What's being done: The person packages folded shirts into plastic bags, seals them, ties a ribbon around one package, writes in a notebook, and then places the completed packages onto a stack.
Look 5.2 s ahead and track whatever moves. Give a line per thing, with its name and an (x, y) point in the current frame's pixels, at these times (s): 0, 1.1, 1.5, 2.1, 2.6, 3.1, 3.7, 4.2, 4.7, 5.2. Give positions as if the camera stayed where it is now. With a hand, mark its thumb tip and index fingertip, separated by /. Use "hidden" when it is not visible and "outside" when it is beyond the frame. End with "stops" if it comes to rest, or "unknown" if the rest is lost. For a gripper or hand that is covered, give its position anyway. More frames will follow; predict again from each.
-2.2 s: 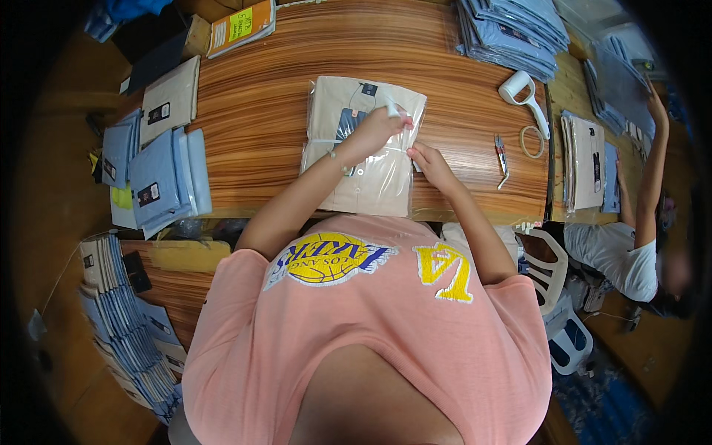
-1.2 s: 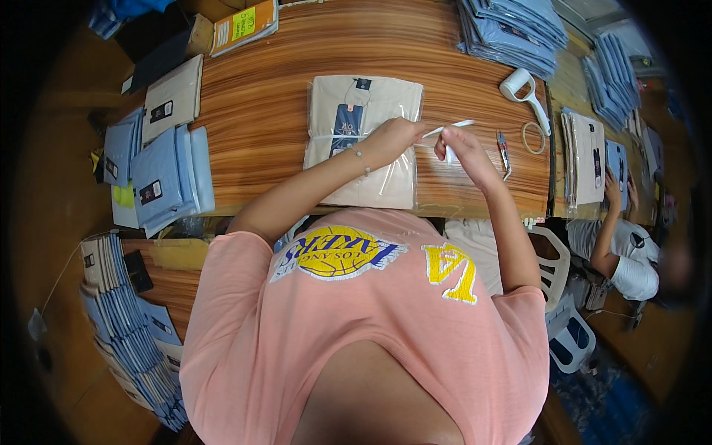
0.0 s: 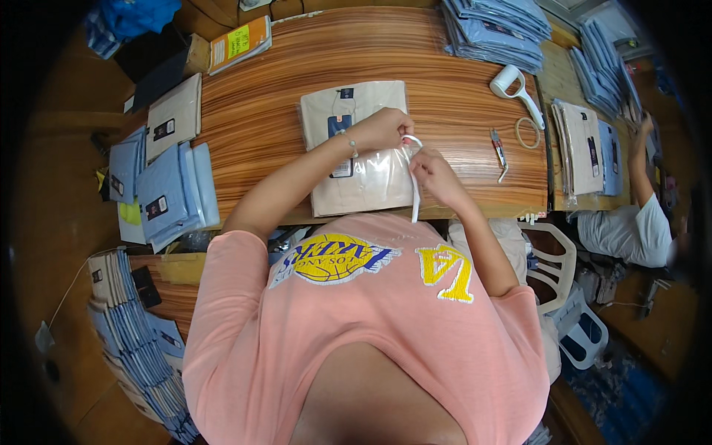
white ribbon: (409, 141) (410, 144) (406, 137) (404, 136) (395, 134) (398, 136) (397, 137) (388, 136) stops
thread snips: (498, 149) (498, 149) (498, 149) (496, 141) (499, 148) (450, 163) (407, 177) (402, 167) (398, 168) (399, 160)
left hand: (404, 142)/(407, 140) (400, 140)/(407, 137) (387, 143)/(393, 137) (403, 172)/(400, 166) (380, 182)/(359, 174) (399, 158)/(385, 145) (387, 155)/(377, 158) (387, 168)/(380, 172) (382, 168)/(379, 173) (374, 180)/(370, 180)
right hand: (415, 157)/(415, 160) (416, 137)/(418, 132) (416, 129)/(418, 128) (493, 138)/(508, 138) (492, 140)/(491, 139) (448, 143)/(435, 146) (405, 165)/(393, 175) (400, 151)/(393, 167) (398, 152)/(391, 167) (402, 148)/(394, 160)

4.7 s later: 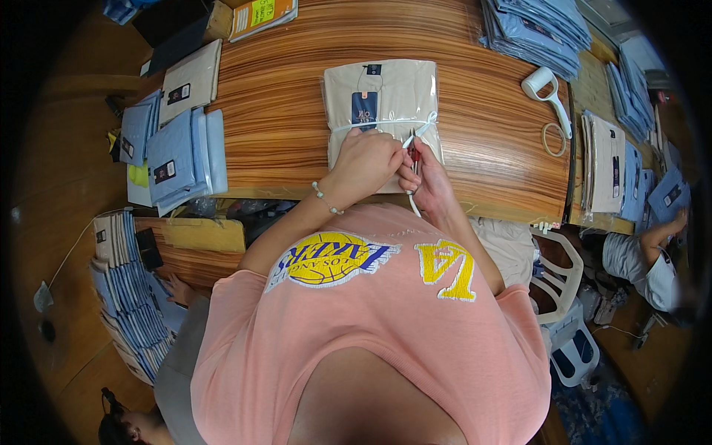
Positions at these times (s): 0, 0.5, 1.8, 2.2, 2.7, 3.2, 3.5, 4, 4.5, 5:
bundle of bagged beige shirts: (383, 125) (383, 125) (385, 128) (384, 126) (409, 105) (439, 109) (487, 119) (482, 108) stops
white ribbon: (407, 121) (403, 122) (403, 122) (403, 122) (403, 150) (447, 135) (486, 115) (481, 101) stops
thread snips: (415, 157) (417, 148) (511, 140) (511, 140) (511, 140) hidden hidden hidden hidden hidden
orange notebook: (264, 16) (264, 16) (264, 16) (264, 16) (264, 16) (264, 16) (264, 16) (286, 44) (308, 108) (322, 119)
ballpoint pen: hidden hidden hidden hidden hidden hidden hidden hidden (343, 104) (375, 81)
left hand: (399, 153)/(395, 159) (389, 165)/(385, 164) (420, 139)/(419, 108) (332, 100)/(336, 98) (347, 141)/(334, 104) (396, 103)/(386, 81) (284, 31)/(276, 19) (290, 43)/(295, 32) (273, 120)/(263, 101) (349, 161)/(350, 135)
right hand: (417, 138)/(408, 153) (423, 135)/(413, 146) (439, 129)/(434, 120) (441, 110)/(434, 115) (440, 145)/(450, 111) (483, 117)/(488, 109) (524, 110)/(532, 115) (388, 119)/(394, 104) (347, 119)/(363, 109) (354, 74)/(361, 74)

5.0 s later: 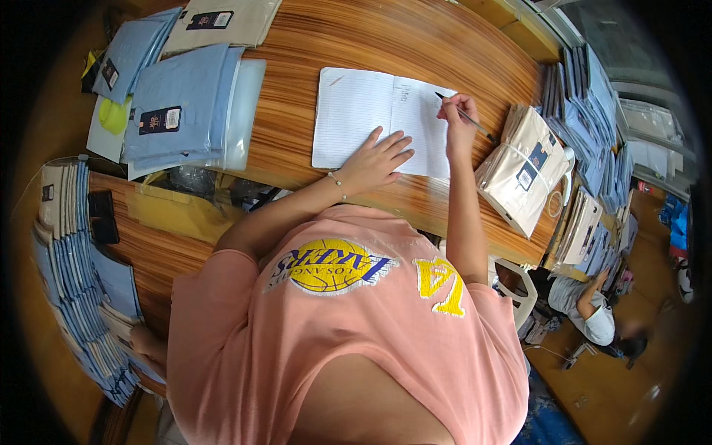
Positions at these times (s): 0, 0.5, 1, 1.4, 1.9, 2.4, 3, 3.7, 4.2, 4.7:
orange notebook: (387, 122) (389, 123) (389, 123) (388, 123) (388, 123) (387, 126) (395, 127) (412, 59) outside outside
ballpoint pen: (465, 116) (443, 118) (432, 129) (431, 129) (435, 127) (398, 118) (395, 117) hidden hidden hidden
left hand: (398, 175)/(411, 151) (398, 152)/(410, 132) (397, 154)/(405, 136) unknown
right hand: (445, 97)/(449, 100) (426, 96)/(431, 95) (411, 114)/(415, 112) (410, 114)/(414, 112) (414, 110)/(416, 110) (389, 141)/(401, 127) (388, 143)/(396, 129) (450, 245)/(454, 239) (458, 255)/(463, 245) (475, 267)/(477, 257)

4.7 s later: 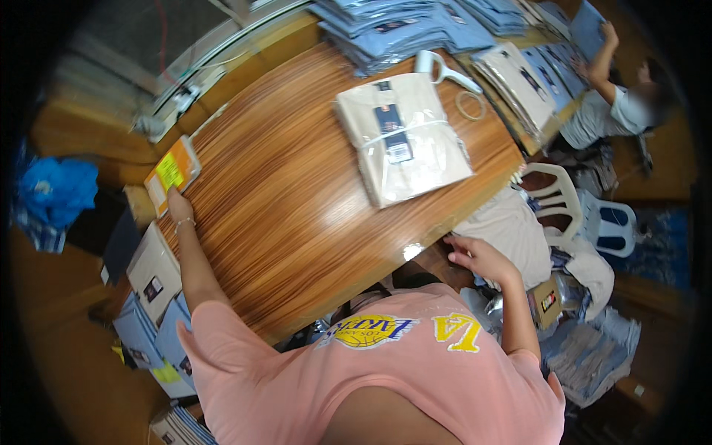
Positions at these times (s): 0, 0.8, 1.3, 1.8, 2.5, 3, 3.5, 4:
bundle of bagged beige shirts: (403, 138) (407, 193) (394, 231) (411, 289) (399, 278) (358, 234) (377, 256) (364, 268)
white ribbon: (404, 131) (407, 187) (392, 219) (411, 288) (393, 271) (352, 229) (374, 251) (363, 266)
orange notebook: (172, 174) (190, 172) hidden hidden hidden hidden hidden hidden
left hand: (188, 185)/(179, 183) (376, 210)/(358, 207) (374, 256)/(357, 252) (373, 315)/(378, 295) (371, 285)/(379, 274) (336, 243)/(339, 235) (361, 270)/(367, 264) (361, 285)/(359, 277)
right hand: (455, 255)/(453, 241) (438, 164)/(428, 164) (437, 142)/(427, 135) (434, 253)/(423, 251) (403, 253)/(403, 252) (360, 213)/(360, 220) (382, 238)/(380, 239) (366, 247)/(365, 246)

